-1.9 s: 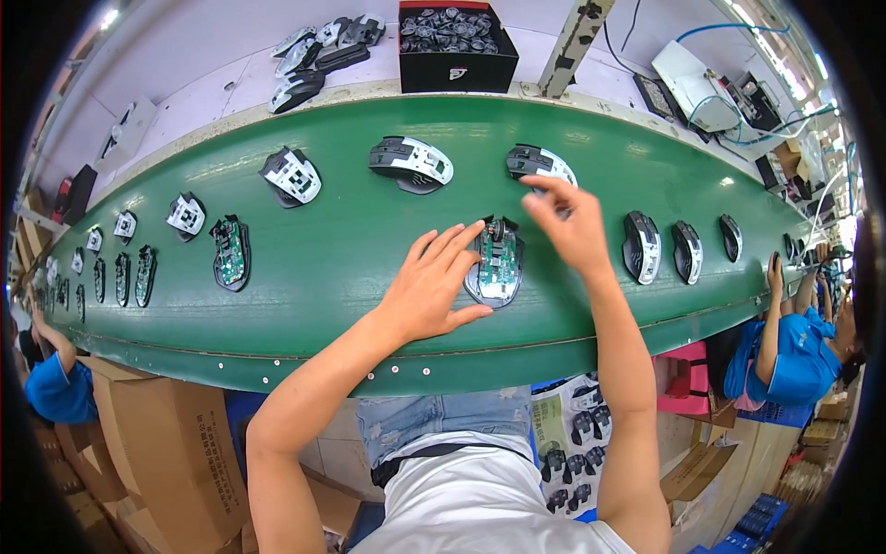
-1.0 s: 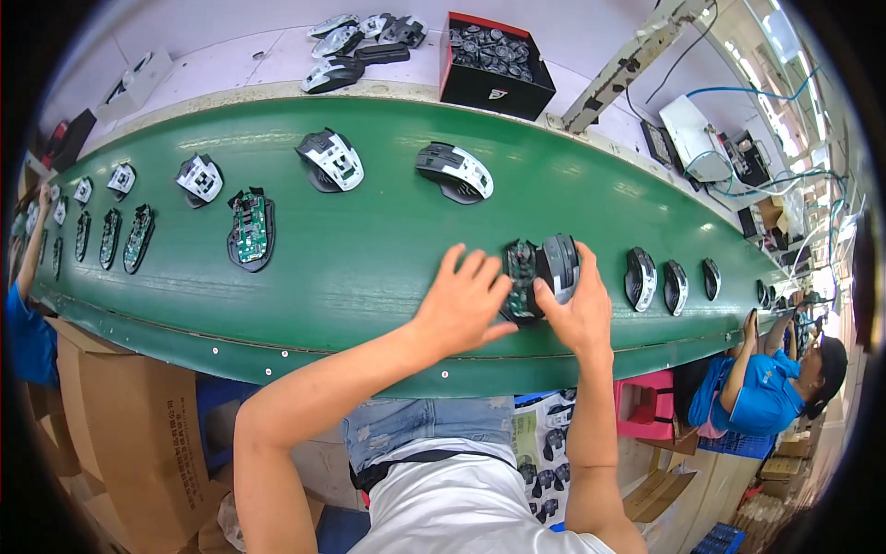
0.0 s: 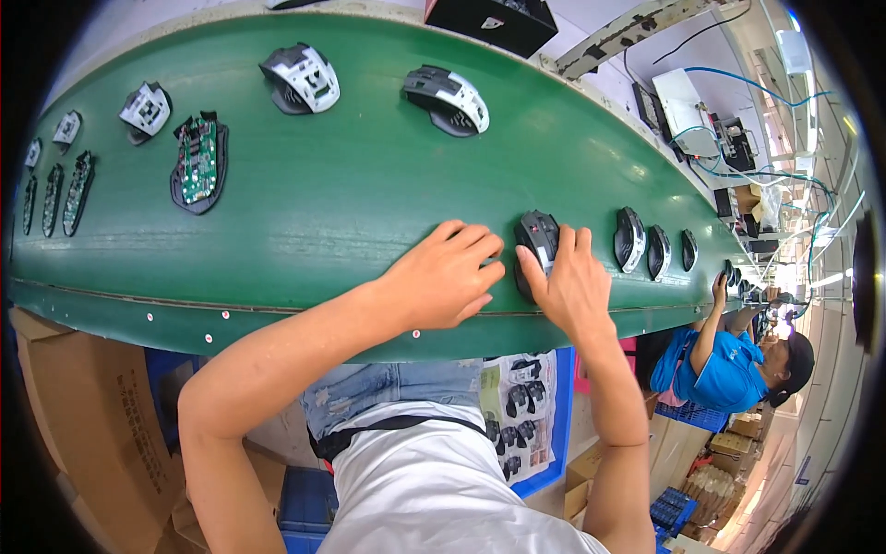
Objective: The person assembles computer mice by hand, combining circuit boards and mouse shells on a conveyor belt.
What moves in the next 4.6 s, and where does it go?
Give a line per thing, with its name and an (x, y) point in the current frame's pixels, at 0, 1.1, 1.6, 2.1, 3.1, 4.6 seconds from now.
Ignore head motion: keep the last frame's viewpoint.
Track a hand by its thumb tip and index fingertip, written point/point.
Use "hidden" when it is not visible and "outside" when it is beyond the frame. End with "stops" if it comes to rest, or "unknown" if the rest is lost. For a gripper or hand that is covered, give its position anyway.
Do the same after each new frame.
black and silver mouse top shell: (539, 245) (617, 242) stops
mouse base with green circuit board: (199, 162) (199, 162) (199, 162) (199, 162) (245, 162) (448, 219)
left hand: (478, 301)/(491, 274) (488, 287)/(493, 265) (485, 283)/(491, 264) (479, 272)/(482, 257) (283, 181)/(247, 124) (432, 278)/(434, 162)
right hand: (517, 253)/(564, 236) (543, 202)/(550, 207) (560, 228)/(587, 211) (575, 144)/(580, 145) (446, 182)/(433, 164) (456, 197)/(453, 172)

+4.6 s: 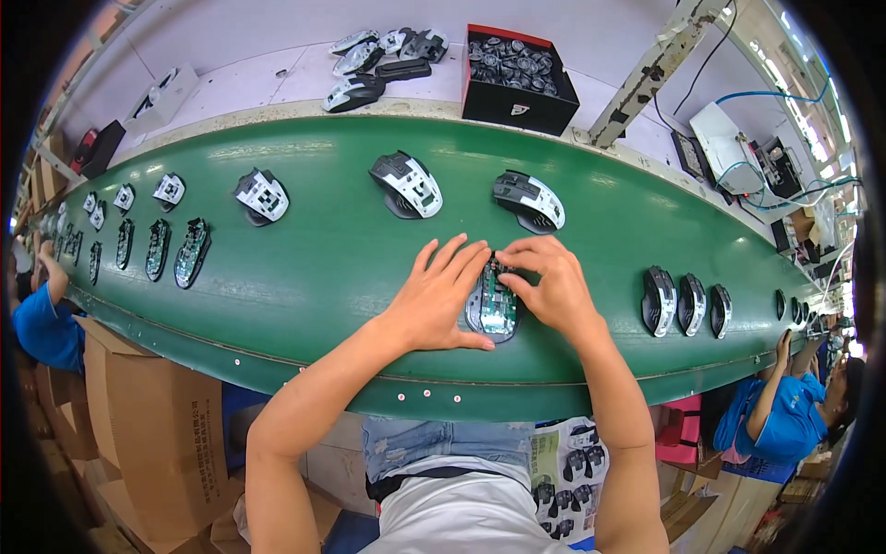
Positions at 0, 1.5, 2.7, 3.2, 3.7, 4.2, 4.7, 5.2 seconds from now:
black and silver mouse top shell: (529, 201) (505, 287) (522, 284) (519, 279) (524, 280) (528, 288) (523, 291) (576, 277)
left hand: (487, 346)/(484, 249) (439, 260)/(437, 241) (465, 287)/(464, 271) (472, 286)/(469, 275) (465, 276)/(463, 270) (462, 283)/(460, 278) (459, 286)/(458, 281) (456, 288)/(457, 278)
right hand: (505, 278)/(501, 257) (495, 302)/(513, 258) (512, 302)/(512, 256) (529, 269)/(523, 256) (529, 267)/(533, 231) (531, 302)/(535, 258) (533, 303)/(538, 260) (580, 280)/(596, 251)

